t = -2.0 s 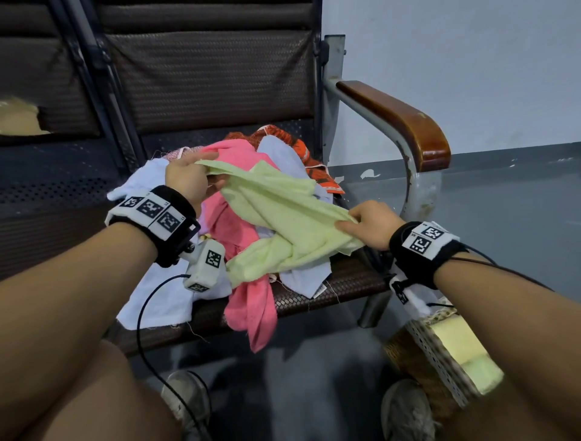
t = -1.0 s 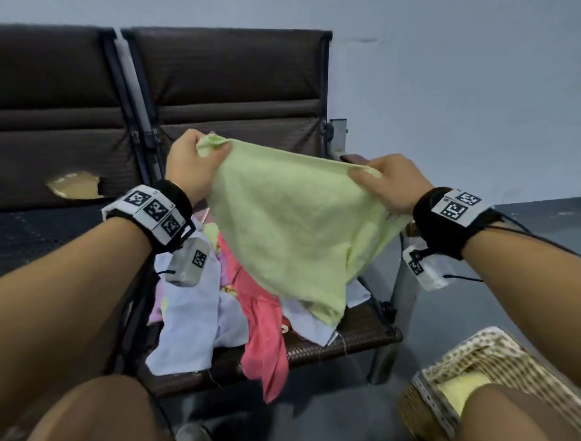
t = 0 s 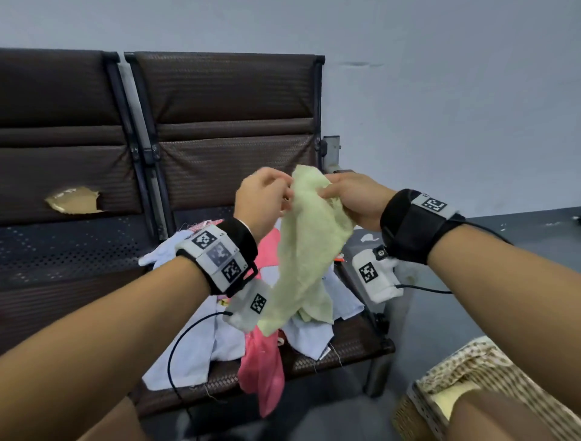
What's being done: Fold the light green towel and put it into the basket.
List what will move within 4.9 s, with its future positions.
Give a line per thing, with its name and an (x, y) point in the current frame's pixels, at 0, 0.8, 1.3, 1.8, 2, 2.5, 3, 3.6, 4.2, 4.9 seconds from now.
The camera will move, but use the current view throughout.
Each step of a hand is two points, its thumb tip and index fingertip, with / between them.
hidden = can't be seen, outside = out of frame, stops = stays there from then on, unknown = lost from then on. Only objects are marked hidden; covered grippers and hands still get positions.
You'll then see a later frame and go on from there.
light green towel: (307, 241) (309, 172) (302, 297) (301, 288) (300, 285) (299, 282) (300, 296) (306, 296) (426, 306) outside
left hand: (284, 193)/(294, 183) (283, 124)/(284, 123) (273, 307)/(275, 307) (274, 257)/(273, 264) (273, 253)/(269, 255) (278, 323)/(287, 291) (275, 277)/(264, 284) (293, 273)/(273, 287) (433, 274)/(431, 268) (501, 435)/(484, 431)
right hand: (323, 200)/(308, 196) (346, 136)/(340, 141) (329, 310)/(327, 313) (332, 271)/(330, 273) (324, 264)/(324, 258) (312, 320)/(309, 292) (320, 291)/(326, 299) (328, 291)/(326, 292) (421, 283)/(411, 279) outside

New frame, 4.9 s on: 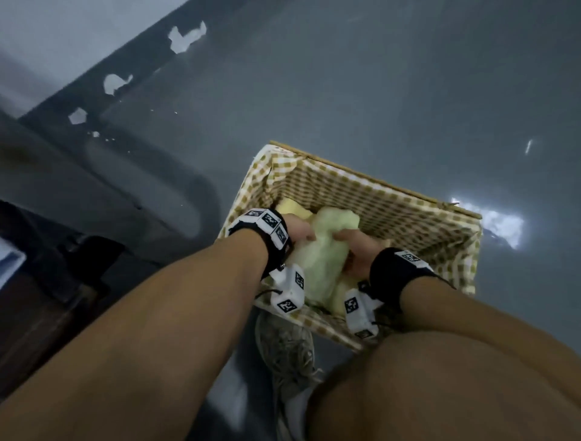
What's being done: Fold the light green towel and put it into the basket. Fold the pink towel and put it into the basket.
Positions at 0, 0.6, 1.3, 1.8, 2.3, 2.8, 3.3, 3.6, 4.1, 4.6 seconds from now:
left hand: (315, 240)/(306, 241) (327, 210)/(325, 214) outside outside outside outside outside outside unknown
right hand: (330, 234)/(329, 241) (328, 220)/(336, 224) outside outside outside outside outside unknown

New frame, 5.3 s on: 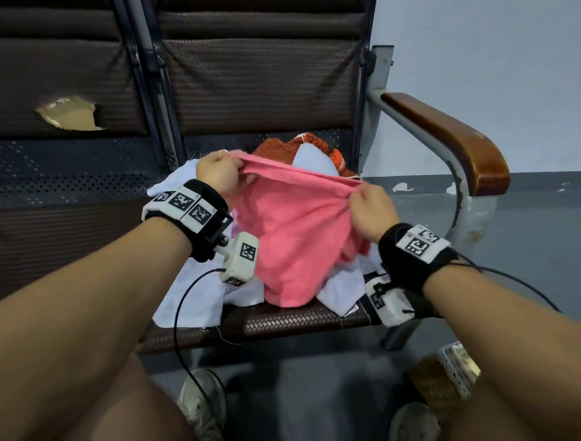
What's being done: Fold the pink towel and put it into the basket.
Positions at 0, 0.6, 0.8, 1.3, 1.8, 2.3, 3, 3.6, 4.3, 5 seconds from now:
pink towel: (295, 225) (305, 233) (308, 235) (301, 230) (311, 190) (338, 166) (349, 193) (375, 202) (346, 205) (338, 237)
left hand: (243, 159)/(246, 155) (226, 178)/(240, 165) (224, 184)/(242, 170) (218, 168)/(220, 166) (211, 103)/(201, 105) (236, 63)/(233, 62) (382, 90)/(383, 112) (342, 86)/(338, 89) (305, 205)/(304, 201) (301, 202)/(305, 197)
right hand: (355, 191)/(345, 204) (368, 233)/(365, 239) (384, 230)/(383, 243) (386, 219)/(378, 202) (433, 148)/(405, 156) (429, 55)/(425, 94) (369, 87)/(362, 91) (396, 121)/(408, 127) (378, 214)/(383, 226) (372, 215)/(367, 211)

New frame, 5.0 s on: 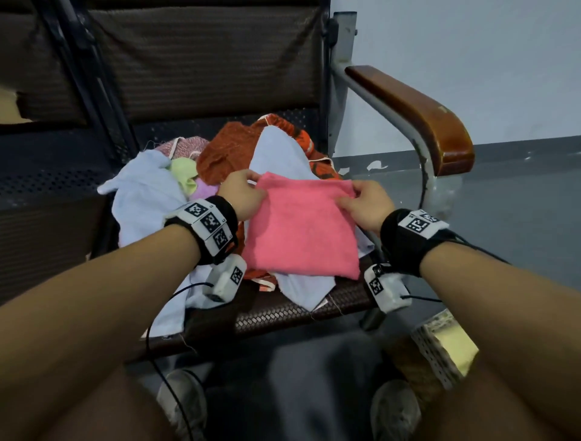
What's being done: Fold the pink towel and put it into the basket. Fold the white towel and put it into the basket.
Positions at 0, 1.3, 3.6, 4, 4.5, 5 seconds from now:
pink towel: (303, 227) (300, 243) outside outside hidden hidden
white towel: (283, 164) (283, 164) (283, 164) (283, 164) (283, 164) (267, 215)
left hand: (264, 192)/(268, 186) (268, 203)/(255, 202) (531, 404)/(516, 403) (547, 333)/(546, 338) (330, 224)/(330, 227) (260, 224)/(246, 221)
right hand: (339, 201)/(335, 196) (318, 239)/(328, 241) (560, 414)/(547, 419) (545, 338)/(540, 348) (337, 216)/(333, 223) (282, 237)/(298, 220)

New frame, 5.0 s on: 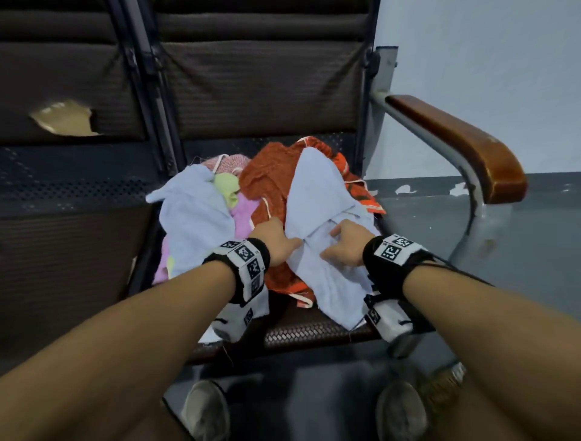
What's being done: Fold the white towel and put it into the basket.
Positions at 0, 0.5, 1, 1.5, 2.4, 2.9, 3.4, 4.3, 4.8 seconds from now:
white towel: (325, 232) (334, 234) (319, 246) (319, 235) (310, 233) (311, 231) (314, 217) (311, 237) (308, 227)
left hand: (300, 240)/(285, 236) (308, 186)/(309, 205) (292, 206)/(295, 213) (268, 178)/(271, 190) (247, 217)/(243, 208) (285, 171)/(287, 166) (256, 166)/(260, 167) (248, 193)/(247, 189) unknown
right hand: (321, 255)/(335, 239) (330, 206)/(327, 197) (303, 176)/(310, 179) (356, 190)/(357, 202) (349, 200)/(350, 191) (317, 241)/(314, 257) (325, 215)/(324, 229) (348, 249)/(360, 265) (344, 253)/(359, 265)

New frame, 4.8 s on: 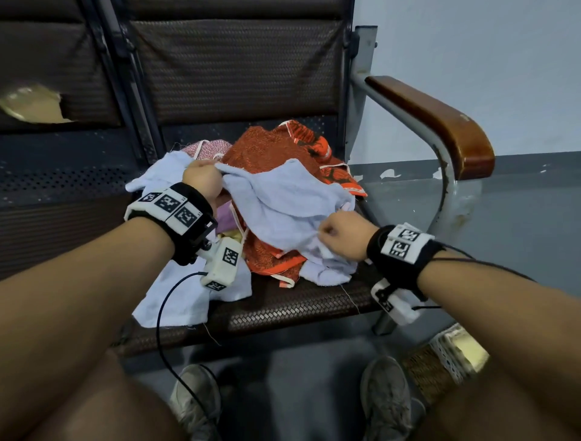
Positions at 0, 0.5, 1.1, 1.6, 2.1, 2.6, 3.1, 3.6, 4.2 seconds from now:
white towel: (290, 211) (298, 206) (308, 216) (307, 212) (310, 206) (313, 202) (342, 128) (305, 132) (326, 172)
right hand: (323, 233)/(337, 245) (316, 227)/(348, 237) (379, 229)/(374, 232) (370, 220)/(358, 224) (362, 187)/(357, 198) (369, 210)/(375, 211) (423, 11)/(463, 38) (383, 27)/(367, 46) (348, 76)/(318, 70)

